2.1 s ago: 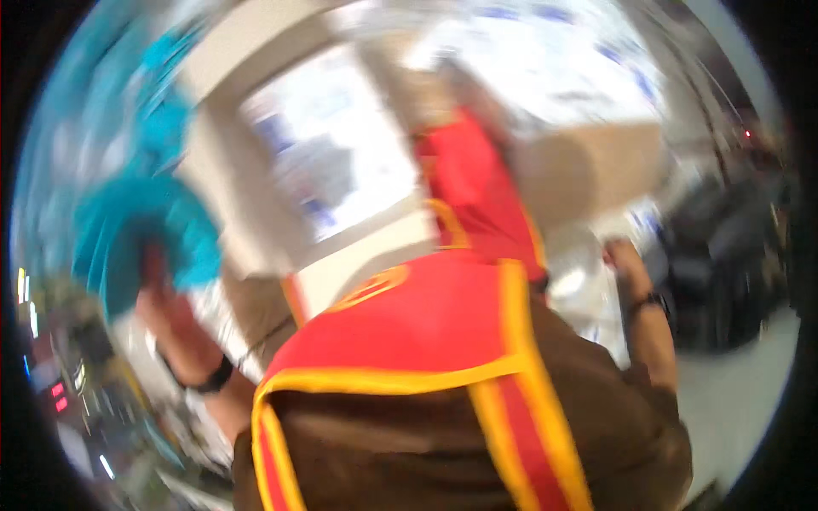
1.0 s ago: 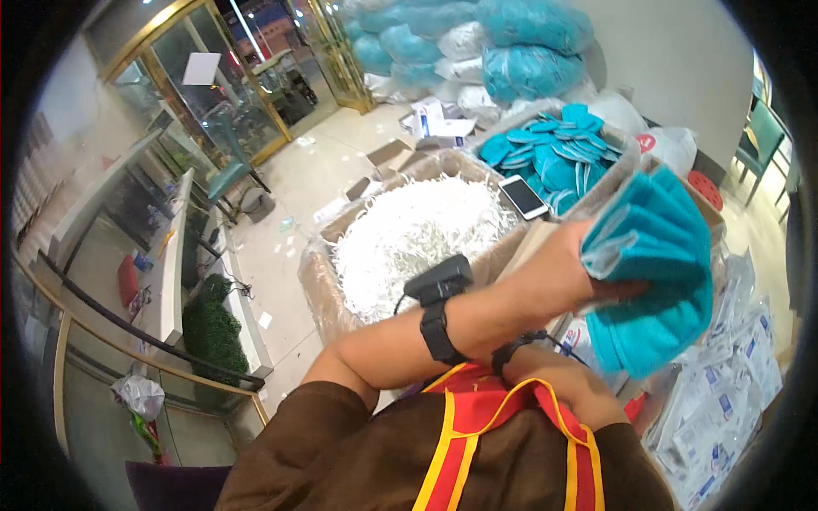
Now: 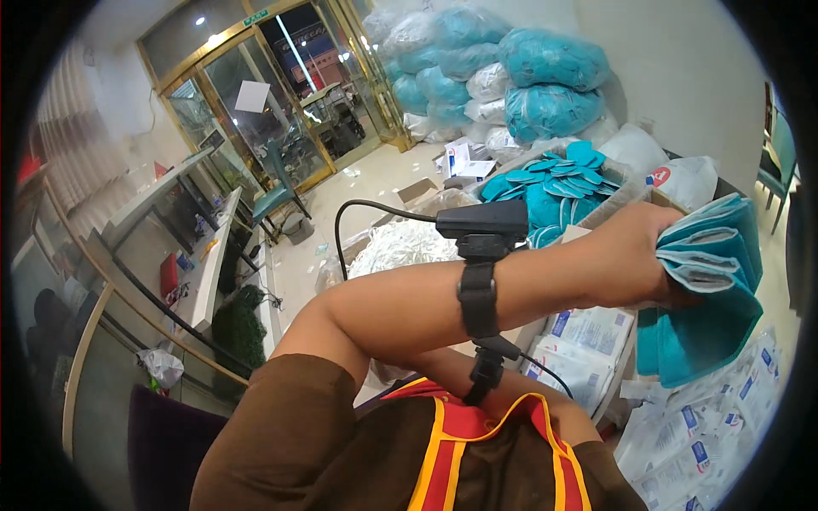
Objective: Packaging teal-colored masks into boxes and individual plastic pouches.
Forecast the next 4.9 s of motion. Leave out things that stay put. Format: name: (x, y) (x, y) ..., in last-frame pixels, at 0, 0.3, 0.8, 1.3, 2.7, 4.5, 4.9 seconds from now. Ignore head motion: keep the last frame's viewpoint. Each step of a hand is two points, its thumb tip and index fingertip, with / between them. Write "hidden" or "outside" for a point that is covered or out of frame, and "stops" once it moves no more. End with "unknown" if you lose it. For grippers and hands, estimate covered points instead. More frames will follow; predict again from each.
stack of teal masks: (706, 287) (712, 326) (597, 223) (578, 197) (493, 264) (496, 241) (519, 321)
small open cardboard box: (575, 345) (575, 345) (575, 345) (575, 345) (520, 338) (563, 365) (506, 342)
bunch of white ear straps: hidden hidden (544, 215) (538, 208) (457, 288) (460, 279) (483, 309)
left hand: (693, 307)/(697, 265) (702, 340)/(713, 297) (589, 189)/(604, 167) (564, 185)/(582, 166) (481, 261)/(505, 253) (481, 252)/(495, 232) (514, 335)/(531, 308)
right hand: (407, 346)/(413, 350) (420, 335)/(422, 342) (412, 295)/(410, 305) (446, 264)/(441, 276) (492, 403)/(501, 402) (582, 462)/(574, 460) (508, 374)/(555, 321)

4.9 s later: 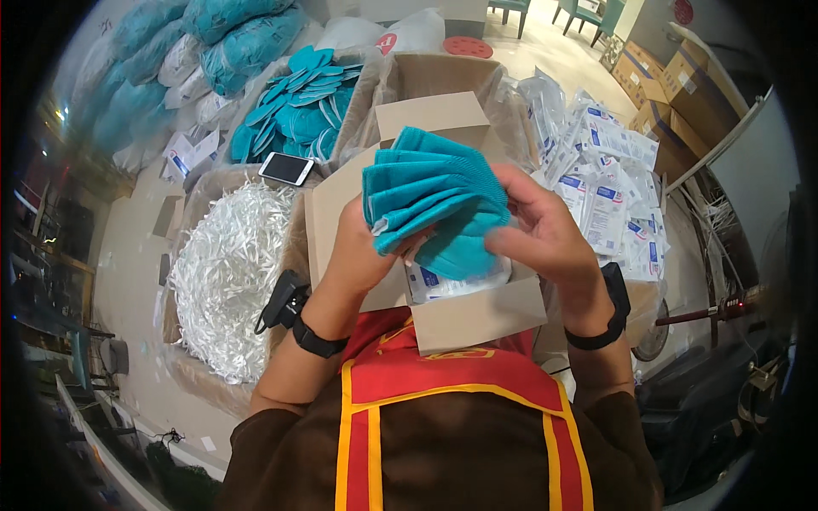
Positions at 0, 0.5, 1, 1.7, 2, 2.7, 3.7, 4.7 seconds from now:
stack of teal masks: (437, 202) (523, 160) (499, 153) (444, 175) (453, 257) (338, 207) (456, 269) (444, 167)
bunch of white ear straps: (381, 227) (438, 202) (468, 228) (464, 212) (466, 252) (349, 264) (460, 311) (480, 261)
left hand: (437, 221)/(431, 184) (395, 203)/(391, 169) (453, 191)/(488, 156) (411, 197)/(419, 171) (440, 265)/(447, 238) (302, 254)/(301, 230) (408, 300)/(425, 280) (406, 189)/(414, 169)
right hand: (494, 248)/(476, 171) (547, 157)/(540, 137) (511, 142)/(488, 132) (485, 220)/(474, 230) (486, 242)/(495, 233) (585, 273)/(583, 279) (495, 320)/(511, 306) (466, 248)/(450, 244)

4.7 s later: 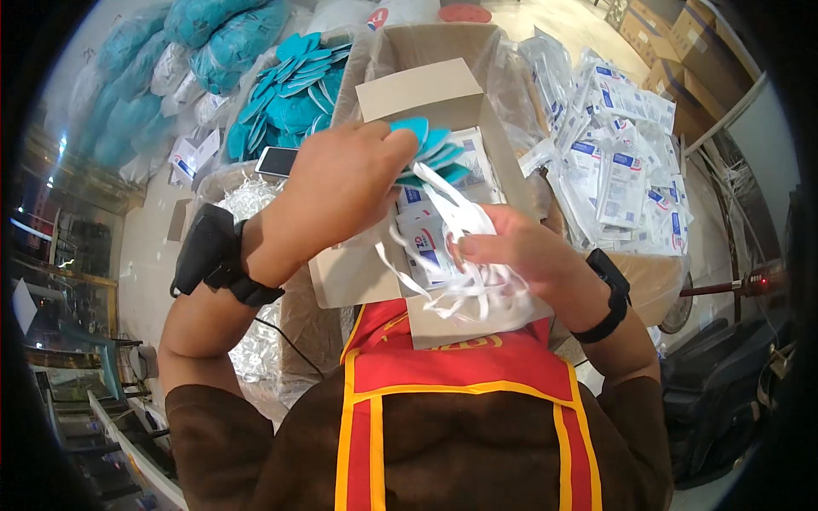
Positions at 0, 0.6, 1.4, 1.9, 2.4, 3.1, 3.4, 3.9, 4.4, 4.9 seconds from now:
stack of teal masks: (428, 151) (440, 291) (439, 177) (432, 198) (365, 240) (479, 181) (522, 169) (497, 185) (434, 215) (437, 190)
bunch of white ear straps: (476, 255) (486, 324) (448, 249) (496, 200) (303, 318) (450, 285) (455, 268) (476, 274) (484, 256) (494, 246)
left hand: (389, 180)/(392, 157) (384, 329)/(397, 307) (409, 220)/(405, 199) (421, 235)/(413, 211) (357, 292)/(348, 262) (473, 206)/(440, 182) (464, 233)/(442, 179) (454, 224)/(452, 215) (404, 225)/(408, 201) (406, 198)/(419, 173)
right hand: (456, 244)/(441, 238) (505, 339)/(521, 327) (424, 229)/(412, 205) (471, 226)/(466, 191) (662, 249)/(640, 224) (576, 207)/(490, 188) (542, 193)/(524, 144) (539, 164)/(514, 170) (493, 291)/(474, 266) (480, 290)/(464, 277)

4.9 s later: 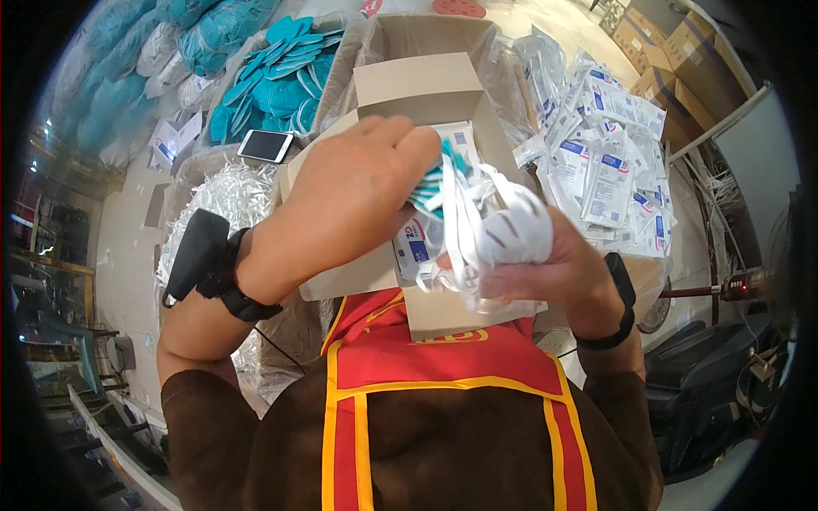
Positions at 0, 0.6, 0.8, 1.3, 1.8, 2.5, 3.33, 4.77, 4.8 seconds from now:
stack of teal masks: (437, 176) (444, 167) (419, 187) (439, 263) (363, 313) (449, 132) (439, 346) (338, 235) (334, 224)
bunch of white ear straps: (496, 236) (458, 222) (505, 202) (477, 236) (515, 358) (461, 236) (527, 378) (590, 244) (600, 245)
left hand: (403, 183)/(421, 157) (402, 166)/(420, 152) (389, 182)/(404, 158) (418, 246)/(427, 227) (323, 353)/(324, 342) (395, 141)/(407, 131) (385, 374)/(384, 360) (305, 266)/(297, 246) (299, 251)/(284, 229)
right hand: (482, 281)/(464, 267) (448, 228)/(440, 208) (491, 211)/(475, 197) (472, 257)/(494, 235) (571, 389)/(564, 355) (478, 211)/(438, 206) (540, 388)/(530, 374) (587, 275)/(584, 254) (603, 267)/(601, 245)

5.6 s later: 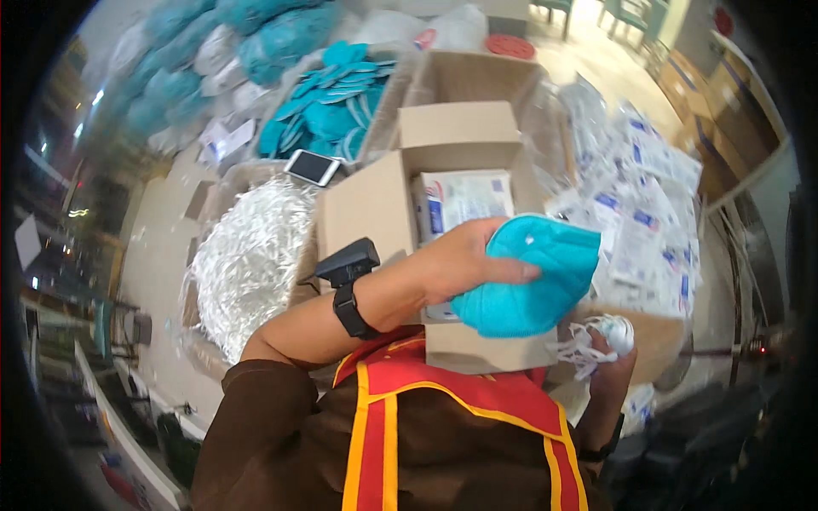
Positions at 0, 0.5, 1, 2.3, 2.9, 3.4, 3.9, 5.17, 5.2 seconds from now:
stack of teal masks: (534, 276) (323, 47) (338, 58) stops
bunch of white ear straps: (601, 342) (589, 304) (579, 275) (207, 246) hidden hidden hidden hidden hidden
white printed mask pouch: (471, 275) (471, 275) (471, 275) (471, 275) (471, 275) (472, 279) (456, 265) (446, 242) (442, 242)
left hand: (530, 276)/(536, 236) (310, 49)/(316, 57) (413, 156)/(412, 146) (184, 245)/(171, 221) (412, 309)/(399, 304) (239, 239)/(225, 223) (429, 260)/(423, 229) (405, 186)/(402, 197) (403, 184)/(400, 194)
right hand: (595, 334)/(603, 321) (582, 301)/(590, 285) (570, 270)/(576, 251) (481, 281)/(468, 263) (464, 260)/(464, 246) (467, 264)/(467, 240) (485, 273)/(490, 257) (462, 388)/(455, 382) (467, 399)/(459, 392)

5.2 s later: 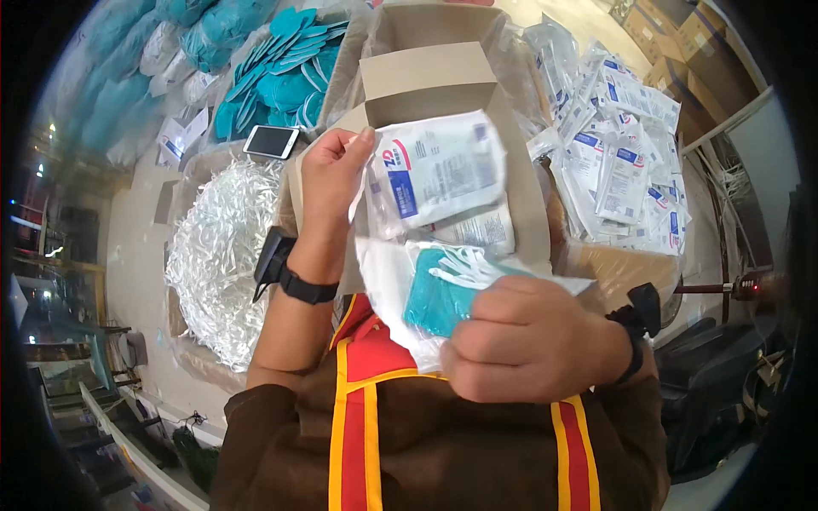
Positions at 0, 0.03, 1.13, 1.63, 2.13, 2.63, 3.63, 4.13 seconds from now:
white printed mask pouch: (432, 192) (428, 192) (396, 228) (456, 270) (445, 257) (494, 228) hidden hidden
single teal mask: (450, 294) (447, 290) (436, 238) (433, 218) (431, 199) (428, 182) (431, 164) (437, 177)
left hand: (376, 137)/(375, 149) (373, 135)/(372, 146) (367, 134)/(369, 144) (412, 266)/(440, 210) (426, 267)/(415, 221) (406, 222)/(393, 194) (407, 176)/(384, 165) (413, 188)/(391, 175)
right hand: (474, 356)/(466, 351) (482, 368)/(473, 362) (464, 299)/(450, 293) (485, 233)/(485, 229) (463, 269)/(457, 234) (571, 227)/(578, 220) outside outside

